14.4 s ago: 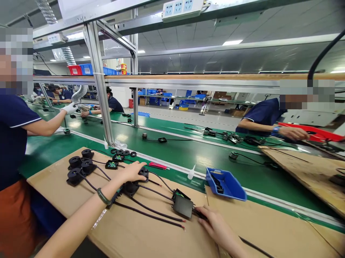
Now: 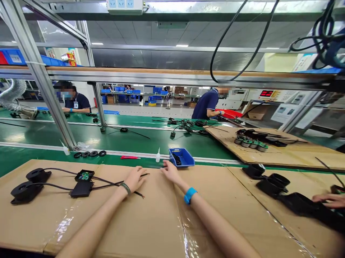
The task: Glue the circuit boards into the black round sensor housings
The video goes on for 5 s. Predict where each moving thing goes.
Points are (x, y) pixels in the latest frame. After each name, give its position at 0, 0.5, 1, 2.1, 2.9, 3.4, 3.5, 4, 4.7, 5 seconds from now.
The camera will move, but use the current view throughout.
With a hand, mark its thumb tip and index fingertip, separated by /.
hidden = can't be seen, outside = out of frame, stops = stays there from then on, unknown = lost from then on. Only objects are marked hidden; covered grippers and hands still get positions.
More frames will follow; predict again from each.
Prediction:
black round sensor housing with circuit board and cable: hidden (210, 168) (210, 168) (162, 174) (142, 166) (146, 174) (147, 176) stops
small white glue bottle: (158, 156) (156, 156) (157, 153) (157, 153) (157, 154) (175, 183) (178, 184) (178, 182) (169, 181) (166, 179)
left hand: (146, 177)/(147, 171) (140, 173)/(144, 167) (152, 181)/(158, 174) (162, 193)/(165, 185) (151, 186)/(153, 183) (158, 202)/(156, 185) (159, 205)/(157, 186) (158, 209)/(158, 187) (152, 204)/(157, 187) (151, 203)/(157, 186)
right hand: (158, 167)/(159, 162) (152, 154)/(154, 152) (192, 183)/(192, 181) (179, 184)/(175, 185) (156, 153)/(156, 152) (179, 183)/(178, 185) (180, 185)/(180, 185) (180, 180)/(180, 185) (167, 185)/(167, 184) (164, 183)/(164, 182)

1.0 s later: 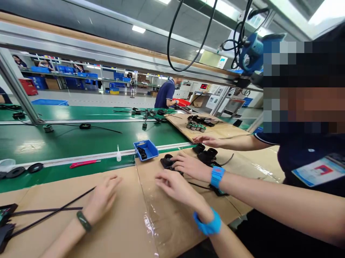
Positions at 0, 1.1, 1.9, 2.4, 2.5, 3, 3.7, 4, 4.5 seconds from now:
black round sensor housing with circuit board and cable: (169, 162) (118, 192) (87, 188) (98, 193) (101, 193) (104, 194) (103, 193) stops
small white glue bottle: (119, 155) (119, 155) (118, 155) (139, 187) (143, 187) (142, 185) (131, 190) (128, 189) (127, 191)
left hand: (115, 189)/(122, 179) (125, 209)/(129, 192) (111, 202)/(114, 195) (122, 216)/(119, 194) (123, 219)/(120, 195) (123, 221)/(122, 196) (116, 218)/(121, 195) (115, 217)/(121, 195) (113, 218)/(120, 195)
right hand: (157, 179)/(156, 177) (144, 185)/(141, 186) (118, 154)/(118, 152) (144, 185)/(143, 186) (144, 187)/(145, 185) (145, 181)/(145, 185) (130, 194)/(131, 192) (127, 193)/(127, 192) (127, 195)/(126, 193)

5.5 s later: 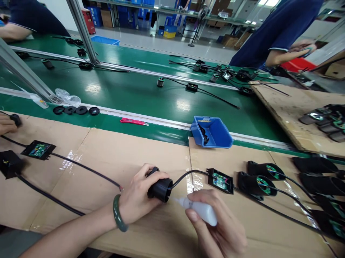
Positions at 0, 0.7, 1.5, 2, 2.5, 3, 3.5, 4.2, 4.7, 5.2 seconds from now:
black round sensor housing with circuit board and cable: (161, 188) (162, 191) (163, 194) (161, 190) (156, 177) (156, 178) (159, 180) stops
small white glue bottle: (201, 211) (212, 208) (198, 213) (226, 218) (197, 132) (174, 125) stops
black round plastic cap: hidden hidden hidden hidden hidden hidden hidden (213, 134) (157, 225) (157, 219)
left hand: (156, 195)/(170, 179) (175, 217)/(167, 185) (178, 222)/(167, 189) (174, 214)/(165, 184) (161, 191)/(162, 169) (162, 192)/(164, 172) (164, 192)/(163, 174) (163, 184)/(163, 162) (154, 222)/(165, 215) (157, 226)/(166, 216)
right hand: (191, 206)/(189, 203) (209, 206)/(207, 199) (190, 209)/(189, 202) (219, 213)/(222, 205) (190, 131)/(194, 128) (170, 129)/(171, 125) (175, 173)/(178, 179) (209, 131)/(209, 135) (160, 210)/(155, 215) (180, 183)/(176, 178)

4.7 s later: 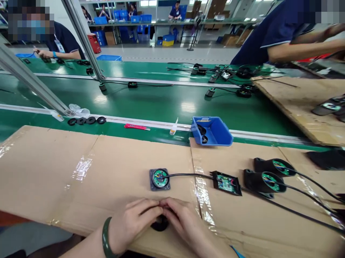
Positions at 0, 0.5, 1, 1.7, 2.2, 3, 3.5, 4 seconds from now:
black round plastic cap: (160, 221) (159, 215) (162, 175) (163, 174) (162, 176) (158, 176) (157, 173) (158, 172)
left hand: (156, 218)/(167, 212) (159, 221)/(167, 212) (164, 186)/(167, 184) (166, 182)/(169, 183) (168, 182)/(166, 188) (147, 192)/(164, 174) (155, 192)/(169, 182) (159, 185)/(167, 179)
right hand: (163, 208)/(159, 213) (180, 181)/(176, 177) (181, 176)/(176, 176) (184, 177)/(177, 176) (185, 184)/(177, 181) unknown

